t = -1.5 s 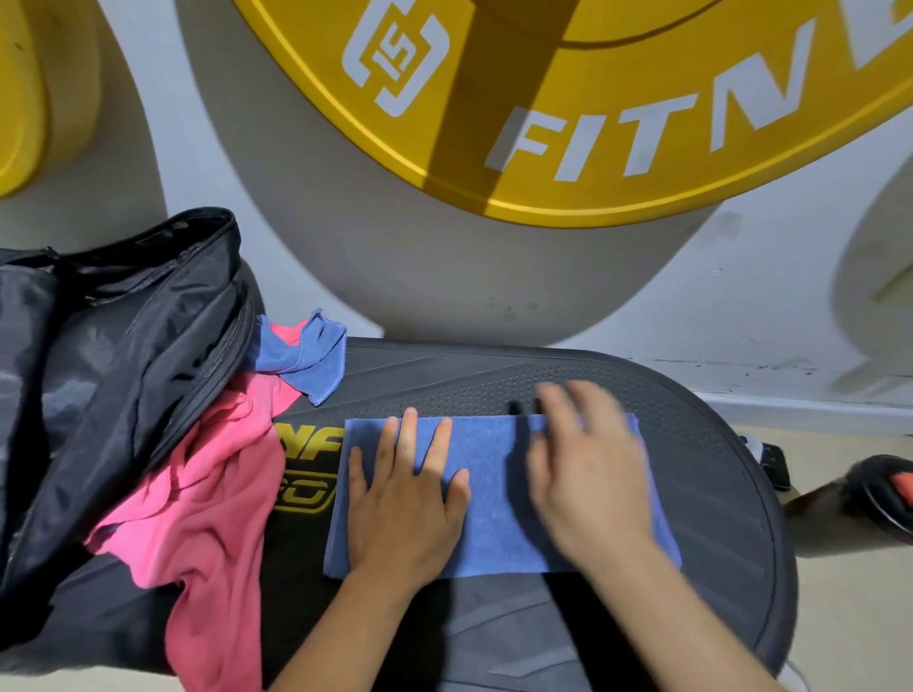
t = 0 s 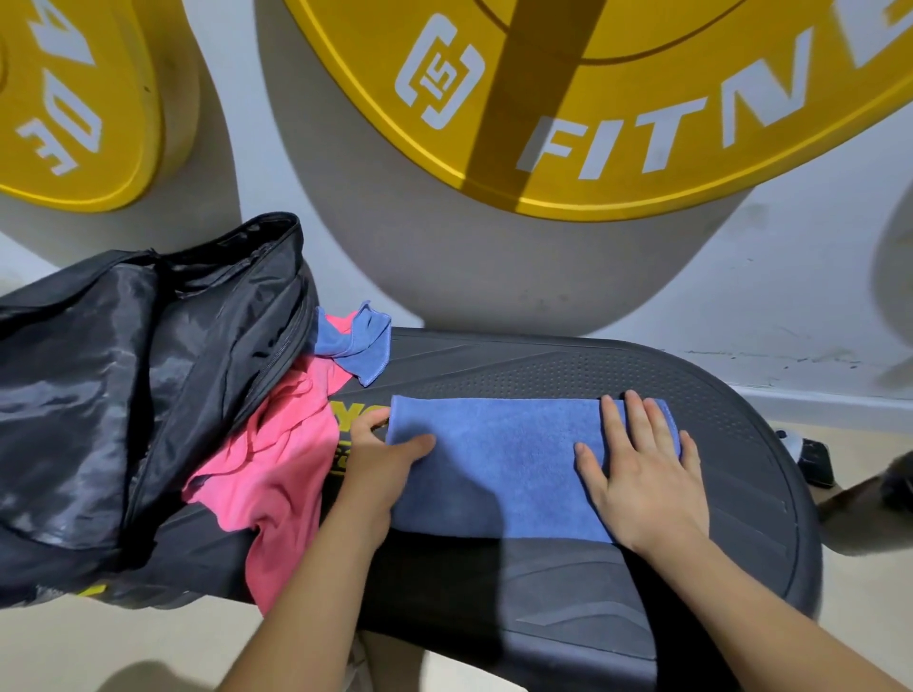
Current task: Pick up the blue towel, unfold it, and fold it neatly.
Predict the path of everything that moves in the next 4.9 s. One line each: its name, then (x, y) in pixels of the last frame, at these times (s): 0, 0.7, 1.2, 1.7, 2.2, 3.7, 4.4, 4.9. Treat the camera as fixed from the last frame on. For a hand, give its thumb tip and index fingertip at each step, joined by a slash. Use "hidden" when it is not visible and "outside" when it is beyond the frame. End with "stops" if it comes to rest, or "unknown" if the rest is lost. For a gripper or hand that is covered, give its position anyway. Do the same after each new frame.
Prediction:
blue towel: (521, 468) (542, 440) (497, 178) (498, 583) (502, 609) (507, 539) (509, 541) (497, 545)
left hand: (440, 441)/(406, 415) (437, 409)/(432, 396) (379, 200)/(420, 169) outside outside (451, 476)/(431, 462) (513, 523)/(497, 477) (481, 479)/(469, 450)
right hand: (585, 441)/(610, 392) (491, 342)/(481, 331) (595, 196)/(596, 164) outside outside (551, 462)/(558, 468) (527, 506)/(520, 463) (513, 511)/(525, 474)

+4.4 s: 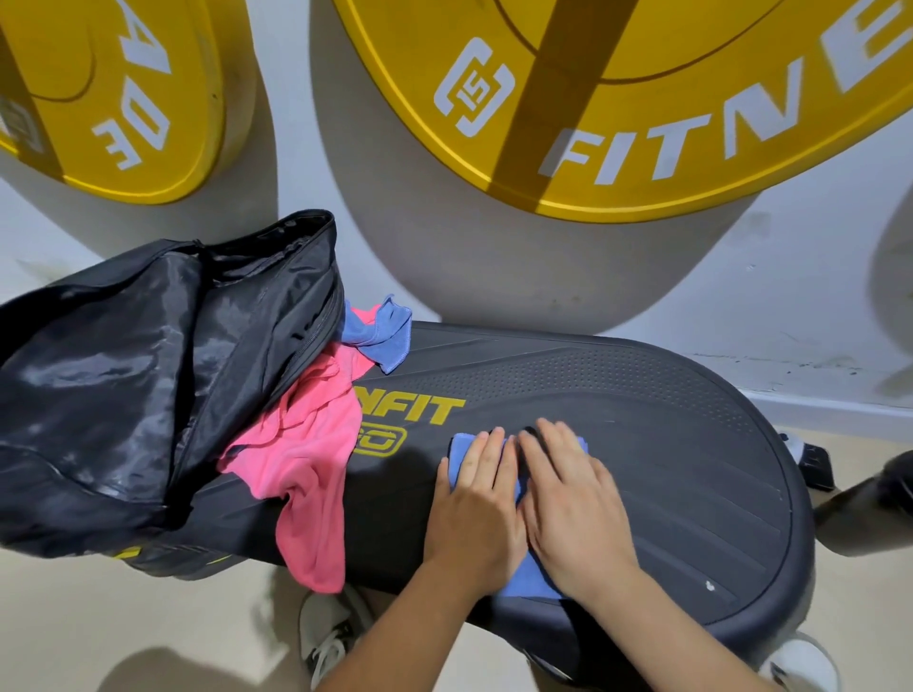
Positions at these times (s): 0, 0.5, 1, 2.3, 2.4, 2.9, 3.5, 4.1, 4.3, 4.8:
blue towel: (519, 517) (508, 521) (518, 533) (472, 495) (480, 534) (471, 565) (461, 516) (483, 507) (483, 502) (495, 503)
left hand: (523, 500)/(509, 460) (495, 460)/(484, 434) (480, 494)/(478, 469) (451, 547)/(464, 495) (459, 576)/(475, 528) (451, 592)/(452, 567) (453, 554)/(437, 518) (427, 473)/(418, 472) (427, 471)/(418, 468) (452, 502)/(462, 502)
right hand: (538, 483)/(532, 446) (524, 489)/(536, 458) (515, 499)/(513, 469) (456, 448)/(450, 446) (439, 478)/(424, 455) (448, 506)/(430, 486) (480, 521)/(469, 486) (500, 481)/(510, 491) (493, 468)/(506, 483) (489, 467)/(510, 480)

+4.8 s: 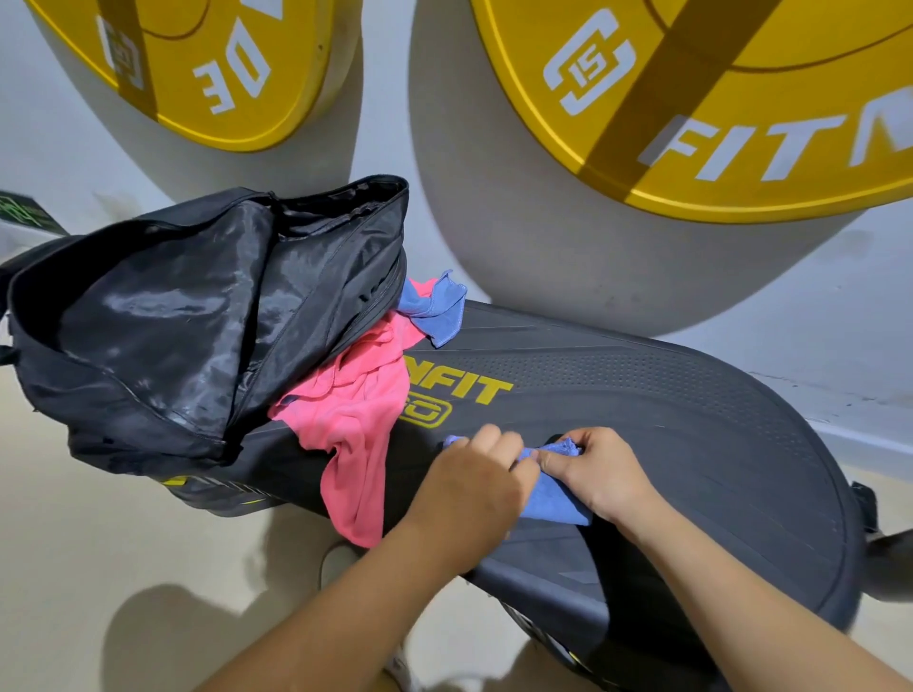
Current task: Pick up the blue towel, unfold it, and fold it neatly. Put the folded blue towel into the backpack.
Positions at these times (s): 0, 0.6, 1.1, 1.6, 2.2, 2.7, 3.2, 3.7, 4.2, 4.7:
blue towel: (539, 488) (518, 476) (525, 468) (500, 436) outside (261, 282) (330, 315) (201, 257) (178, 301) hidden
black backpack: (207, 325) (207, 325) (207, 325) (207, 325) (207, 325) (210, 325) (234, 310) (223, 303) (224, 291) (213, 300)
left hand: (500, 480)/(508, 482) (493, 567)/(516, 498) (489, 500)/(515, 472) (486, 448)/(513, 379) outside (210, 340)/(202, 304) (99, 258)/(136, 242) (68, 238)/(102, 185) (105, 263)/(134, 204) (260, 327)/(247, 272)
right hand: (534, 452)/(553, 469) (526, 481)/(522, 461) (569, 500)/(533, 446) (515, 382)/(492, 390) outside (268, 269)/(267, 212) (345, 300)/(346, 284) (207, 240)/(237, 241) (175, 320)/(190, 313) (395, 273)/(372, 252)

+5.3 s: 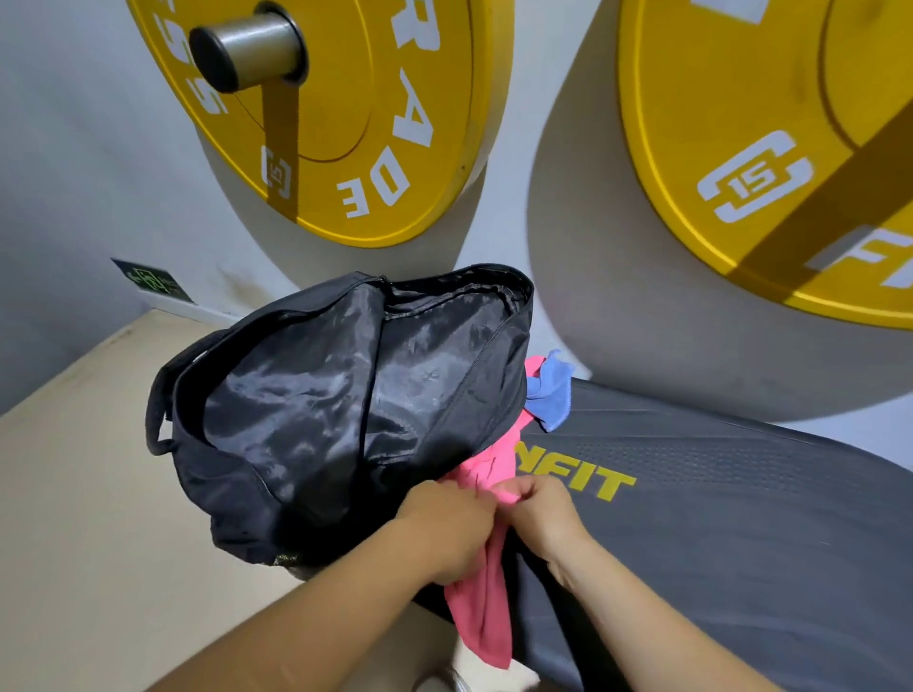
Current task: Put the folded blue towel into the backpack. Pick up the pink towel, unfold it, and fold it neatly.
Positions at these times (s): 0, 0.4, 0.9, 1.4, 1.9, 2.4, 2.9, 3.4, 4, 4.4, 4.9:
pink towel: (485, 549) (519, 510) (584, 600) (638, 569) (533, 501) (631, 688) hidden hidden outside (709, 623) (670, 606)
left hand: (473, 538)/(482, 498) (491, 497)/(483, 512) (540, 519)/(572, 523) (567, 513)/(552, 536) (590, 320)/(580, 390) unknown
right hand: (488, 513)/(488, 518) (586, 506)/(574, 490) (576, 572)/(528, 546) (707, 488)/(681, 484) (556, 612)/(569, 413) unknown

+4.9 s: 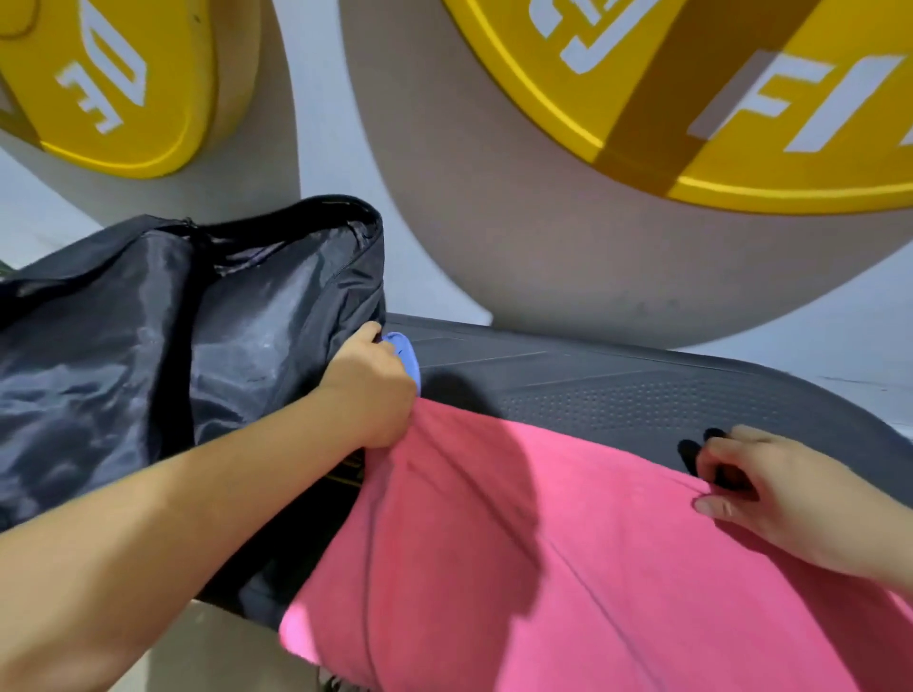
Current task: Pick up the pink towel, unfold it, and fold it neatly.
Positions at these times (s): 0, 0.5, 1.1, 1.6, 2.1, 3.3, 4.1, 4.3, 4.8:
pink towel: (571, 571) (622, 560) (640, 547) (536, 527) (527, 520) (612, 565) (619, 550) (607, 541) (622, 548)
left hand: (386, 401)/(374, 400) (392, 355)/(412, 348) (426, 417)/(440, 407) (344, 553)/(364, 514) (324, 557)/(319, 556) outside/(571, 658) outside outside outside
right hand: (689, 515)/(718, 493) (825, 476)/(890, 482) (728, 466)/(725, 392) (434, 387)/(406, 346) (407, 342)/(412, 360) (765, 441)/(757, 382) outside outside outside

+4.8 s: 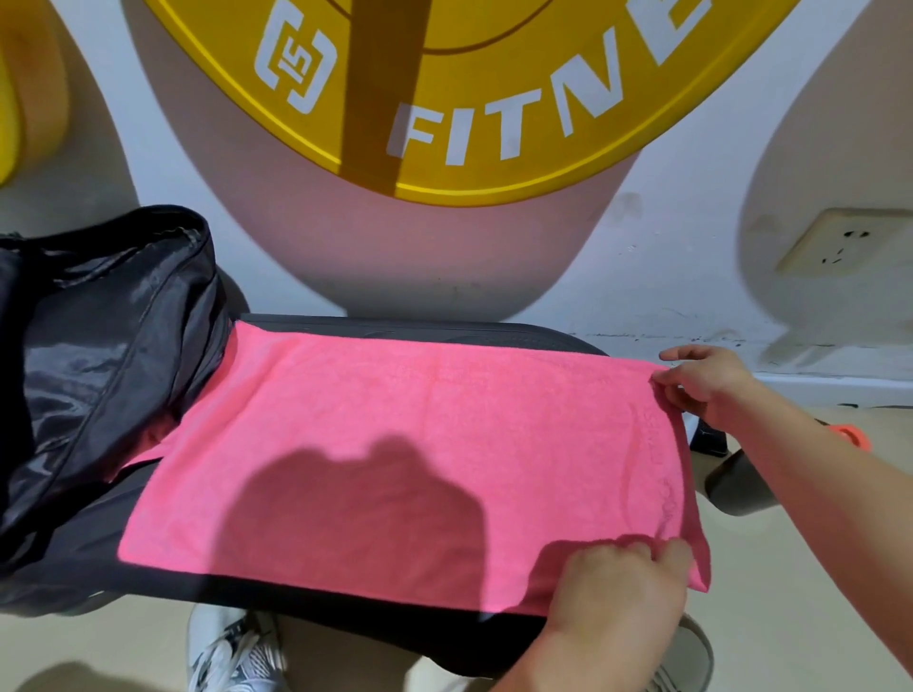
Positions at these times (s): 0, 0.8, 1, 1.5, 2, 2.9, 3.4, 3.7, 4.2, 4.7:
pink towel: (421, 468) (475, 483) (492, 487) (408, 481) (333, 460) (346, 469) (308, 452) (150, 442) hidden (385, 552)
left hand: (664, 671)/(663, 616) (697, 567)/(736, 540) (732, 592)/(772, 552) (545, 521)/(608, 510) (225, 543)/(223, 525) (217, 557)/(192, 553) (173, 521)/(152, 488) outside unknown
right hand: (657, 382)/(658, 359) (725, 388)/(693, 379) (741, 393)/(705, 384) (655, 291)/(620, 291) (323, 318)/(326, 315) (298, 346)/(293, 349) (306, 299)/(299, 300) (312, 232)/(330, 223) (588, 350)/(565, 385) (529, 434)/(534, 450)

